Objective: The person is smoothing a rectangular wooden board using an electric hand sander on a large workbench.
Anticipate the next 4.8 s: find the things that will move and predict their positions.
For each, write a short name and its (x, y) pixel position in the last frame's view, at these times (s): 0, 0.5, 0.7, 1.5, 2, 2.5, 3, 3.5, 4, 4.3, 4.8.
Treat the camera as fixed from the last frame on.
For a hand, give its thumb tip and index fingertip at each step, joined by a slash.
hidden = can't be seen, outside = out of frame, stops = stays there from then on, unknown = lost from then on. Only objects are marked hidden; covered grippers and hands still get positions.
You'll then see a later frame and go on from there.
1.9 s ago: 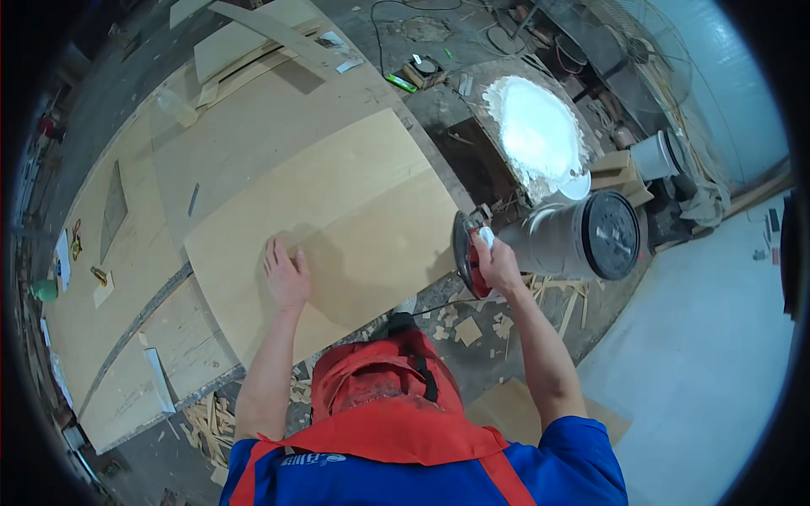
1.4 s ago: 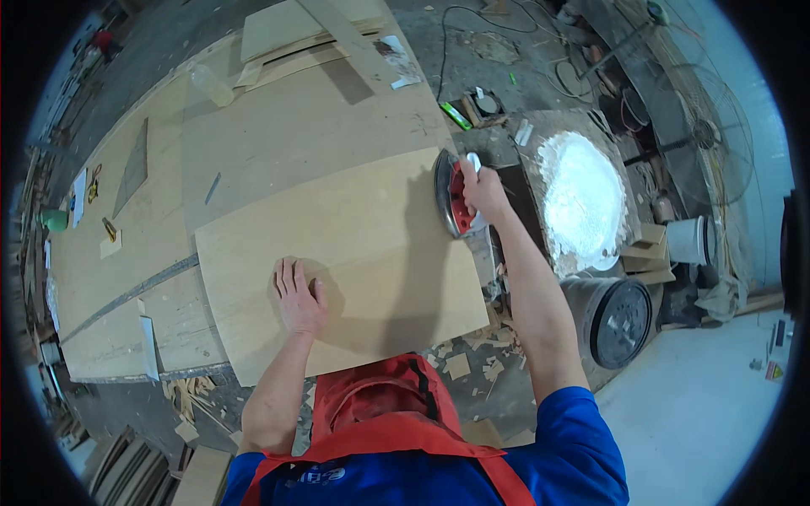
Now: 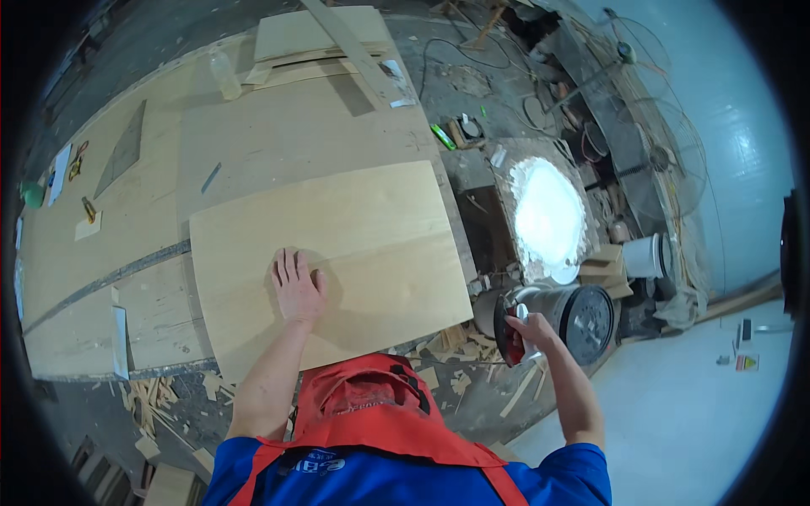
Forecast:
red and white electric iron: (510, 329) (477, 181) (457, 140) (506, 317) (485, 232) (485, 252) (486, 245) stops
rectangular light wooden board: (329, 263) (325, 268) (327, 265) (342, 254) (348, 252) (336, 268) (317, 265) (302, 262) (283, 263) (283, 268) (305, 267)
small flat metal blade: (210, 177) (210, 177) (210, 177) (210, 177) (210, 177) (210, 177) (210, 177) (210, 177) (230, 176) (234, 165) (328, 198)
left hand: (317, 273)/(298, 252) (315, 280)/(296, 258) (314, 279)/(298, 256) (309, 278)/(296, 253) (303, 282)/(291, 256) (310, 278)/(298, 254) (314, 274)/(302, 253) (238, 285)/(223, 263) (244, 285)/(228, 261) (247, 283)/(228, 261) (227, 287)/(215, 267)
right hand: (512, 311)/(517, 329) (475, 190)/(484, 197) (461, 148)/(466, 158) (509, 324)/(510, 330) (481, 242)/(481, 240) (487, 267)/(489, 260) (437, 268)/(432, 266) (234, 183)/(234, 181) (243, 171)/(239, 166) (241, 172)/(243, 166) (328, 209)/(332, 207)

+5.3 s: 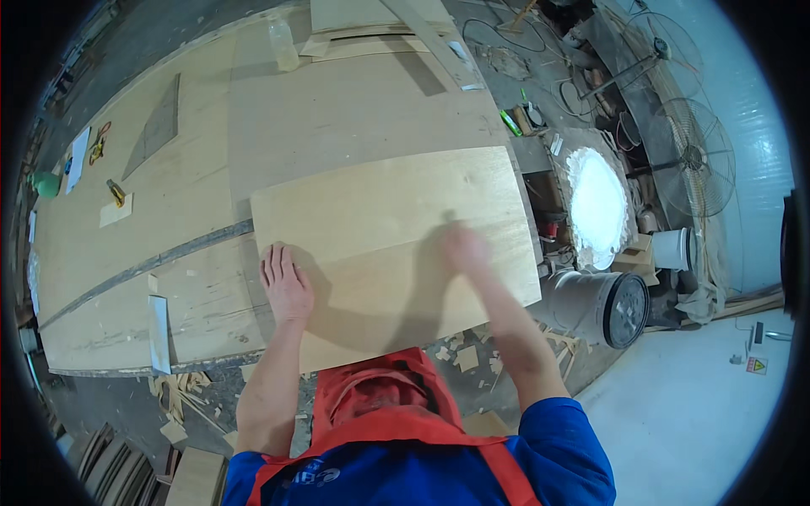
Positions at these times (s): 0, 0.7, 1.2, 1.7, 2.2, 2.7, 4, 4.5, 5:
small flat metal blade: (452, 221) (442, 231) (514, 209) (396, 239) (375, 237) (365, 230) (299, 271) (347, 256) (438, 227)
left hand: (299, 266)/(289, 245) (293, 266)/(283, 245) (291, 266)/(282, 244) (298, 265)/(288, 243) (291, 269)/(280, 249) (238, 320)/(235, 317) (235, 320)/(233, 316) (300, 287)/(282, 268) (331, 280)/(312, 257)
right hand: (447, 235)/(454, 237) (478, 231)/(483, 231) (509, 224)/(512, 227) (412, 249)/(418, 249) (384, 253)/(391, 253) (351, 253)/(358, 250) (312, 280)/(321, 280) (367, 262)/(376, 263) (450, 242)/(456, 243)

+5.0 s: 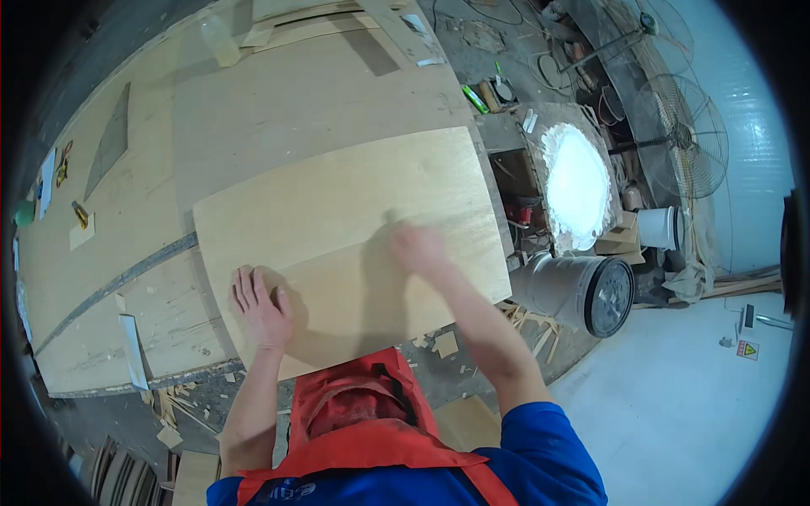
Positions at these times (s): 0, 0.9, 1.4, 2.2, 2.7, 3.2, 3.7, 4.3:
rectangular light wooden board: (354, 247) (351, 248) (350, 246) (350, 246) (350, 246) (362, 251) (341, 241) (352, 224)
small flat metal blade: (394, 220) (346, 235) (270, 265) (282, 247) (336, 234) (521, 218) (305, 82) (305, 82)
left hand: (279, 290)/(256, 267) (279, 289)/(256, 267) (198, 339)/(194, 338) (200, 337)/(199, 339) (203, 329)/(197, 325) (301, 303)/(282, 282) (297, 304)/(278, 287) (237, 280)/(231, 286)
right hand: (406, 238)/(413, 238) (375, 247)/(381, 243) (283, 279)/(292, 273) (278, 267)/(289, 262) (341, 249)/(349, 249) (510, 213)/(514, 218) (483, 188)/(484, 178) (505, 217)/(511, 222)

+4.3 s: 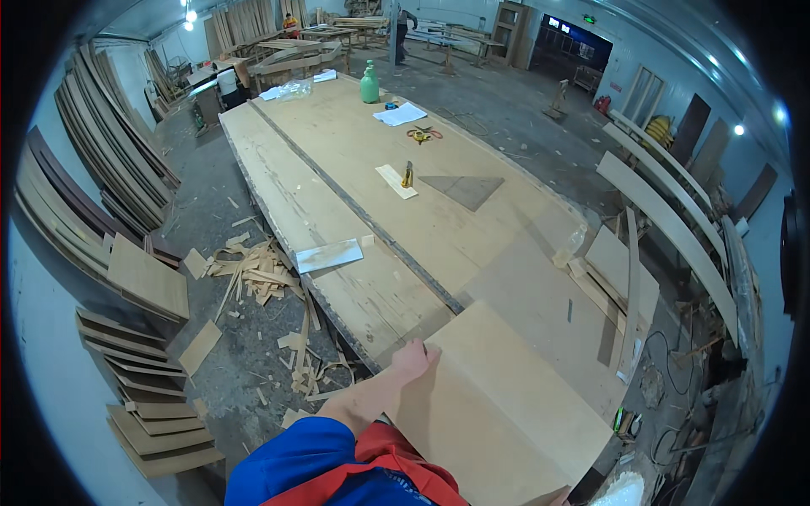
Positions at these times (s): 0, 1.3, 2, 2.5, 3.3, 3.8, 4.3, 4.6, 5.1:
rectangular light wooden board: (496, 411) outside outside outside stops
left hand: (435, 351)/(418, 346) (457, 478)/(441, 477) (372, 469)/(373, 458) (344, 465)/(341, 454) (344, 483)/(340, 468) outside/(382, 501) outside outside (274, 501)/(283, 505)

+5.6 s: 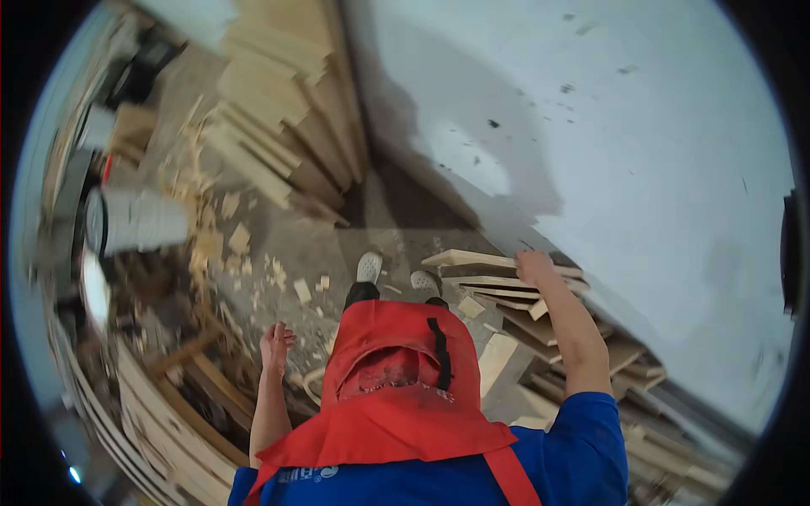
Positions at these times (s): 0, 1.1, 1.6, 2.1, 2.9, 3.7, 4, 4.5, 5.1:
rectangular light wooden board: (487, 261) (320, 277) (221, 414) (187, 416) (200, 389) (206, 368) (191, 398) (192, 400) (183, 396)
left hand: (280, 326)/(288, 331) (339, 397)/(348, 390) (322, 452)/(330, 437) (277, 491)/(281, 475) (248, 470)/(255, 465) (234, 459)/(240, 460) (165, 417)/(170, 430) stops
right hand: (521, 271)/(520, 258) (315, 315)/(316, 293) (158, 404)/(142, 389) (95, 369)/(99, 366) (125, 363)/(129, 358) (120, 324)/(123, 323) (128, 325)/(133, 326) (126, 334)/(132, 333) (119, 359)/(125, 356)

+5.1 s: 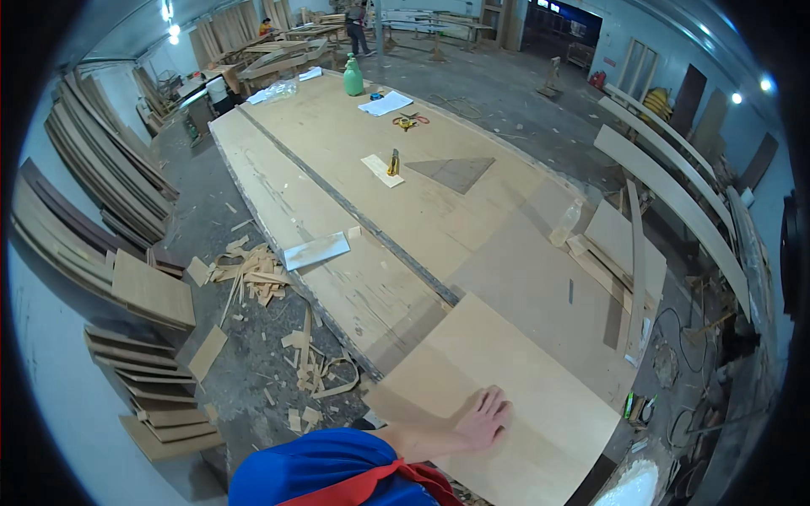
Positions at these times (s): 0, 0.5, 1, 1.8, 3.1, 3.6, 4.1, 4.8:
red and white electric iron: hidden (502, 484) (565, 493) (615, 438) (519, 492) (561, 440) (616, 411) (463, 283)
rectangular light wooden board: (496, 405) (502, 408) (511, 421) (507, 415) hidden (504, 415) (503, 412) (487, 392)
left hand: (500, 424)/(504, 398) (469, 399)/(482, 380) (466, 402)/(482, 382) (463, 404)/(480, 382) unknown
right hand: (562, 493)/(552, 490) (506, 480)/(494, 488) (562, 488)/(543, 496) (619, 433)/(600, 448) (510, 495)/(494, 502) (560, 434)/(541, 450) (631, 402)/(616, 414) (469, 275)/(477, 293)

